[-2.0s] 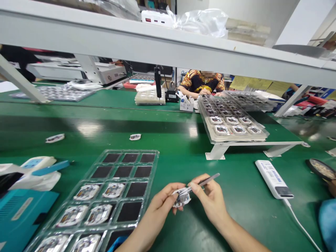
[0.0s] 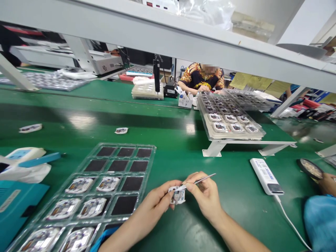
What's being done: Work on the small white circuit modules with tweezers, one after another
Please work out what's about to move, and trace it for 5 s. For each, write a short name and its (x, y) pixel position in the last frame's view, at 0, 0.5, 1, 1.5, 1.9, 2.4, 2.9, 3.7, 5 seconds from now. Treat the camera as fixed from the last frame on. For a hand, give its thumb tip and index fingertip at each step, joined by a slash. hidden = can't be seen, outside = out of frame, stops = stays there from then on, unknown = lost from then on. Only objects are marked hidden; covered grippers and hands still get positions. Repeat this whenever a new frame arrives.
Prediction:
metal tweezers: (201, 180) (203, 180) (206, 194) (208, 195) (206, 181) (203, 181) (205, 210) (202, 192) (201, 184)
left hand: (179, 193)/(184, 187) (175, 181)/(179, 185) (176, 181)/(180, 186) (177, 181)/(180, 186) (178, 181)/(181, 186) (178, 181)/(181, 186) (176, 181)/(177, 187) (178, 183)/(178, 194) (180, 183)/(177, 194)
right hand: (186, 183)/(187, 184) (188, 182)/(190, 181) (187, 191)/(187, 193) (188, 190)/(189, 190) (192, 180)/(193, 181) (188, 184)/(189, 183) (185, 203)/(181, 207) (187, 191)/(185, 193) (185, 187)/(185, 189)

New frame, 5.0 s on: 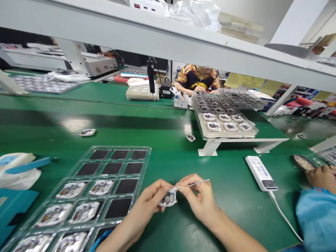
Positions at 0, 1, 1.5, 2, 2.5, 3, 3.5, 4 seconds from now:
metal tweezers: (194, 183) (193, 187) (194, 184) (195, 183) (193, 191) (198, 183) (186, 191) (176, 192)
small white circuit module: (169, 197) (169, 195) (166, 194) (162, 197) (156, 200) (167, 192) (151, 128) (136, 133)
small white circuit module: (191, 138) (191, 138) (191, 138) (191, 138) (191, 138) (191, 138) (191, 138) (176, 133)
left hand: (174, 183)/(171, 195) (173, 182)/(171, 193) (173, 187)/(175, 188) (173, 188)/(175, 189) (170, 186)/(170, 190) (175, 196)/(170, 187) (161, 134)/(158, 128) (177, 138)/(177, 133)
right hand: (179, 187)/(179, 189) (178, 188)/(178, 193) (181, 185)/(179, 187) (182, 185)/(181, 186) (179, 190)/(177, 192) (184, 183)/(183, 182) (173, 190)/(173, 190) (169, 198)/(168, 195)

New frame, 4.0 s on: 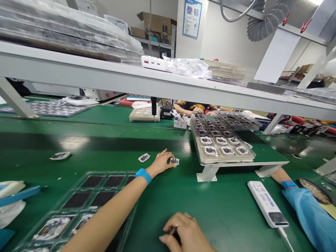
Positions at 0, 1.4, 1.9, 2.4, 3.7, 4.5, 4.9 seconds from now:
metal tweezers: (173, 230) (191, 228) (194, 210) (194, 209) (196, 211) (193, 215) (194, 210)
small white circuit module: (174, 161) (162, 236) (163, 234) (165, 230) (165, 232) stops
left hand: (176, 161)/(176, 156) (173, 245)/(175, 224) (167, 220)/(171, 218) (173, 228)/(171, 220) (170, 226)/(171, 218) (166, 216)/(171, 218) (167, 223)/(172, 221)
right hand: (164, 239)/(163, 234) (173, 230)/(172, 232) (180, 212)/(181, 216) (180, 211)/(183, 213) (179, 214)/(181, 217) (177, 218)/(178, 220) (179, 213)/(180, 215)

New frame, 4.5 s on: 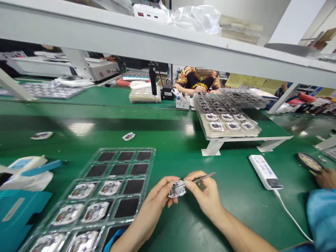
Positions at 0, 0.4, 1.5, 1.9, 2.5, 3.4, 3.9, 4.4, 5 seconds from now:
metal tweezers: (200, 179) (200, 176) (201, 176) (202, 178) (202, 179) (203, 178) (201, 179) (203, 207) (199, 186)
small white circuit module: (177, 189) (178, 189) (178, 191) (177, 191) (176, 191) (174, 189) (174, 196) (170, 197) (173, 198)
left hand: (176, 180)/(180, 182) (177, 185)/(181, 184) (180, 190)/(183, 184) (180, 191)/(182, 183) (179, 190)/(182, 182) (175, 182)/(178, 181) (177, 181)/(178, 190) (176, 183)/(175, 191) (178, 185)/(177, 194)
right hand: (186, 181)/(186, 183) (187, 178)/(188, 180) (188, 179)/(188, 182) (189, 181)/(190, 182) (189, 181)/(190, 182) (189, 181)/(189, 179) (188, 182)/(189, 182) (184, 203)/(180, 206) (184, 188)/(184, 191)

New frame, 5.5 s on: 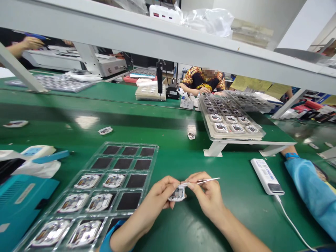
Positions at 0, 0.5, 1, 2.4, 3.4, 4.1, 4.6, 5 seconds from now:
metal tweezers: (203, 181) (203, 180) (202, 185) (202, 187) (209, 178) (202, 179) (203, 181) (198, 188)
small white circuit module: (177, 193) (186, 188) (184, 190) (175, 132) (158, 126) stops
small white circuit module: (191, 136) (191, 136) (191, 136) (191, 136) (180, 143) (182, 187) (179, 184) (178, 185)
left hand: (183, 182)/(179, 190) (182, 184)/(182, 187) (181, 183)/(180, 187) (173, 140)/(170, 137) (185, 151)/(182, 143) (187, 195)/(184, 175) (184, 188)/(185, 176) (185, 191)/(185, 178)
right hand: (189, 182)/(188, 185) (189, 182)/(188, 183) (188, 185)/(186, 187) (188, 185)/(188, 186) (199, 175)/(198, 174) (188, 181)/(188, 182) (189, 181)/(189, 181) (183, 188)/(181, 190)

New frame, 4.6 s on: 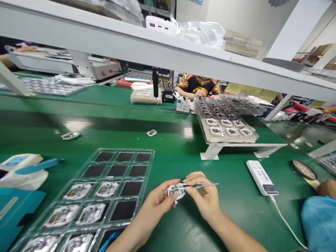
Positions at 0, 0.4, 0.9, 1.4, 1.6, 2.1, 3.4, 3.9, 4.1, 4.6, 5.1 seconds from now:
metal tweezers: (200, 185) (196, 193) (200, 180) (200, 177) (200, 178) (201, 177) (199, 183) stops
left hand: (181, 193)/(182, 181) (183, 197)/(182, 183) (177, 188)/(180, 185) (181, 189)/(182, 184) (182, 191)/(182, 184) (182, 194)/(182, 184) (178, 185)/(181, 186) (178, 190)/(182, 186) (179, 190)/(182, 187) (180, 192)/(183, 187) (180, 193)/(182, 185)
right hand: (187, 186)/(186, 187) (181, 194)/(179, 196) (188, 181)/(188, 183) (189, 178)/(189, 181) (188, 179)/(190, 182) (189, 178)/(191, 180) (185, 185)/(186, 186) (187, 180)/(188, 183) stops

